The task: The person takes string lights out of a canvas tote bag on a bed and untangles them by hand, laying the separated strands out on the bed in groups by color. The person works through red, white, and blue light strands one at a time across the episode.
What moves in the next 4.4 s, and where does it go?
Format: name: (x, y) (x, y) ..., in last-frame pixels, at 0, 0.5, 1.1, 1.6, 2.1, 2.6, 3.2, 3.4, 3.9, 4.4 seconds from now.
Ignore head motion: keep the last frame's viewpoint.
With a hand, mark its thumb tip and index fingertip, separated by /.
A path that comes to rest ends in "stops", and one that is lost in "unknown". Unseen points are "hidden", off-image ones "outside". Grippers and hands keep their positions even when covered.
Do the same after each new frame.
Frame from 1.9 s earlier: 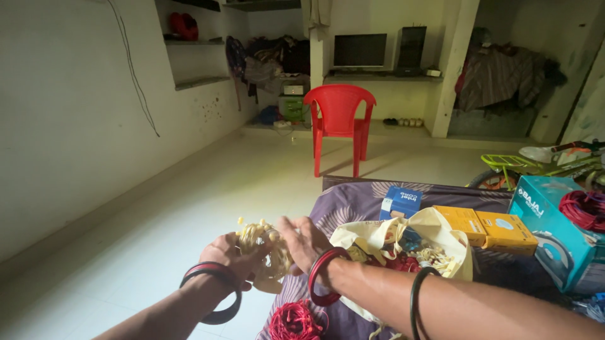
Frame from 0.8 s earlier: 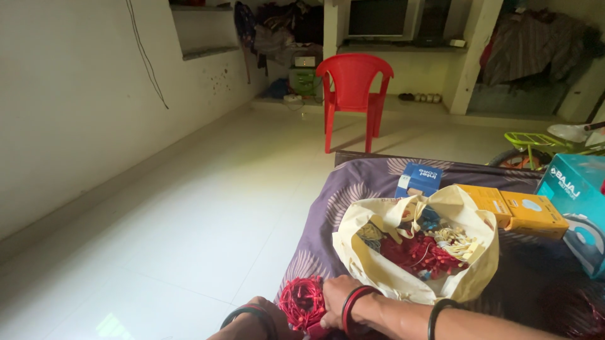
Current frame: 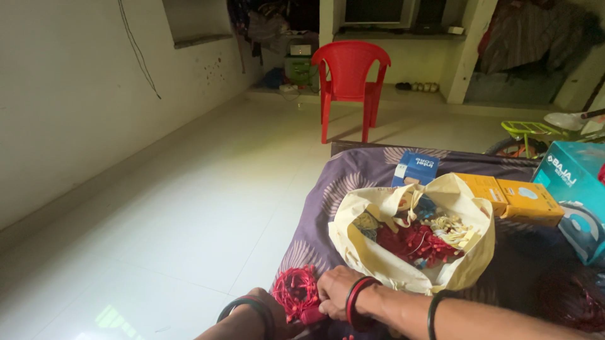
cream string light bundle: hidden hidden (279, 323) (293, 251) (305, 241) (310, 230) (290, 235) (287, 247) (272, 248) (270, 249)
red string light bundle: (296, 291) (292, 290) (307, 293) (300, 293) (300, 293) (300, 293) (300, 293) (300, 293) (300, 293) (297, 271)
left hand: (303, 333)/(286, 328) (282, 334)/(306, 320) (277, 319)/(281, 301) (282, 250)/(274, 243) (297, 243)/(283, 248) (311, 255)/(295, 221) (298, 225)/(290, 252) (294, 237)/(284, 259) (276, 263)/(268, 248) (262, 239)/(270, 247)
right hand: (321, 310)/(329, 303) (321, 309)/(314, 291) (323, 301)/(321, 292) (286, 228)/(305, 231) (303, 244)/(311, 235) (325, 225)/(336, 227) (302, 261)/(295, 229) (313, 255)/(286, 238) (317, 259)/(313, 260) (300, 275)/(303, 266)

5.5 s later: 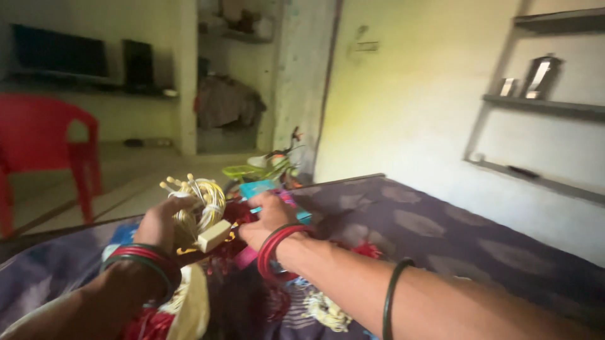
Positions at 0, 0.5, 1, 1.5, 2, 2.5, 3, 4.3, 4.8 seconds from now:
cream string light bundle: (200, 210) (271, 199) (360, 276) (380, 315) outside stops
red string light bundle: (234, 236) (328, 214) (413, 299) (449, 320) outside outside outside stops
cream canvas tote bag: (170, 307) (170, 307) (170, 307) (170, 307) (170, 307) (170, 307) (170, 307) (170, 307) outside
left hand: (182, 200)/(196, 208) (274, 206)/(258, 206) (368, 278)/(349, 272) outside/(370, 339) outside outside (391, 248)/(385, 242) (2, 293)/(7, 264) outside
right hand: (242, 230)/(250, 204) (322, 205)/(327, 192) (417, 282)/(416, 273) (466, 300)/(477, 309) outside outside (441, 259)/(427, 250) (120, 318)/(119, 304) outside

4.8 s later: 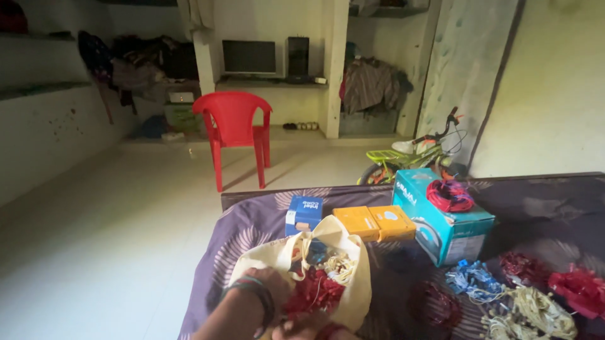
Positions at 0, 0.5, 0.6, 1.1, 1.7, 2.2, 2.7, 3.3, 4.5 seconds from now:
cream canvas tote bag: (302, 281) (299, 290) (298, 294) (302, 292) (319, 296) (326, 294) (339, 288) (342, 293) (342, 293)
cream string light bundle: (338, 266) (338, 266) (338, 266) (338, 266) (338, 266) (351, 263) (358, 270) (373, 272) (349, 260)
left hand: (269, 319)/(274, 297) (241, 338)/(239, 309) (240, 339)/(239, 310) (277, 287)/(275, 284) (339, 309)/(337, 296) (342, 316)/(345, 272) (345, 309)/(347, 272) (355, 305)/(350, 276) (345, 235)/(333, 236)
right hand: outside/(301, 331) outside outside (328, 339)/(313, 326) outside/(367, 280) (366, 306)/(354, 260) (363, 294)/(351, 258) (374, 312)/(365, 280) (351, 246)/(364, 223)

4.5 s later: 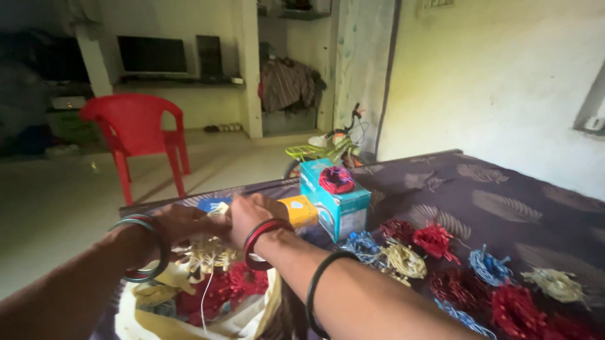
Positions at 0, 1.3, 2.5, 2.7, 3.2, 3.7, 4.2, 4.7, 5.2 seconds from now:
cream string light bundle: (210, 246) (164, 230) (189, 198) (193, 202) (210, 218) (226, 225) (208, 213) (198, 216) (206, 217)
left hand: (221, 226)/(215, 229) (160, 216)/(156, 221) (180, 189)/(187, 203) (183, 193)/(185, 196) (204, 214)/(198, 208) (221, 224)/(203, 201) (204, 207)/(177, 208) (202, 212)/(177, 207) (205, 221)/(186, 208)
right hand: (222, 234)/(239, 213) (191, 222)/(199, 220) (213, 203)/(210, 199) (207, 201)/(205, 203) (221, 166)/(235, 190) (240, 170)/(247, 183) (225, 185)/(234, 191) (202, 190)/(219, 212) (213, 200)/(215, 210)

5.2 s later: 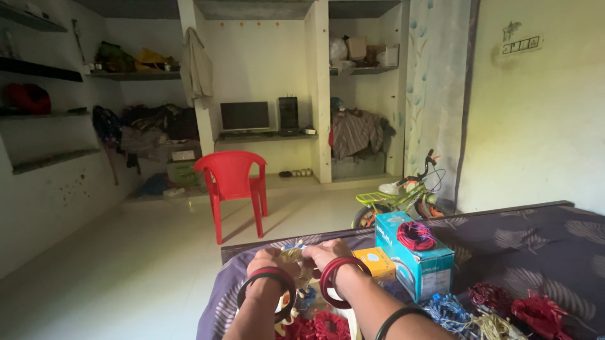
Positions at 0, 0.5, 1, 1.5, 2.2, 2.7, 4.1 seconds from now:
cream string light bundle: (299, 264) (290, 266) (295, 273) (294, 273) (291, 278) (287, 278) (293, 283)
left hand: (296, 268)/(279, 254) (289, 263)/(274, 252) (288, 270)/(268, 253) (290, 266)/(278, 256) (293, 293)/(277, 288) (294, 286)/(283, 288) (291, 285)/(282, 278)
right hand: (304, 250)/(304, 258) (303, 249)/(305, 260) (301, 246)/(306, 243) (298, 253)/(302, 255) (294, 261)/(295, 261) (296, 259)/(295, 263) (300, 273)/(300, 274)

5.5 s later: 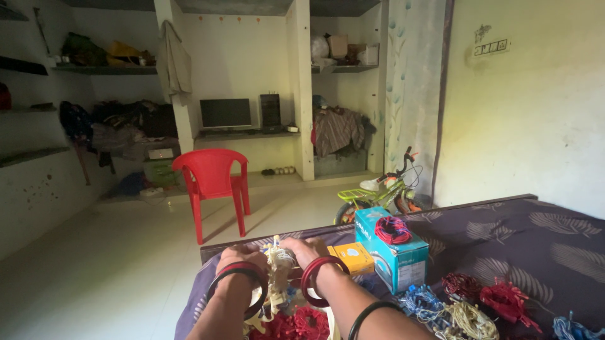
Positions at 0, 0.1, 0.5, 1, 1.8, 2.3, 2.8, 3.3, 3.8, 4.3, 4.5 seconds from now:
cream string light bundle: (277, 269) (277, 269) (270, 278) (268, 278) (274, 287) (269, 292) (273, 294) (274, 290) (271, 283) (285, 276) (284, 277)
left hand: (266, 257)/(260, 251) (263, 259)/(257, 254) (274, 259)/(265, 272) (279, 285)/(255, 267) (264, 286)/(263, 269) (268, 274)/(251, 266) (267, 279)/(254, 267) (265, 282)/(239, 279) (262, 271)/(260, 270) (276, 265)/(276, 255) (277, 268)/(274, 257)
right hand: (281, 242)/(284, 251) (282, 242)/(284, 251) (280, 256)/(278, 254) (282, 266)/(278, 256) (285, 259)/(284, 261) (276, 266)/(277, 275) (278, 264)/(282, 274) (278, 256)/(282, 266) (278, 241)/(280, 263) (284, 257)/(285, 262) (284, 256)/(284, 263)

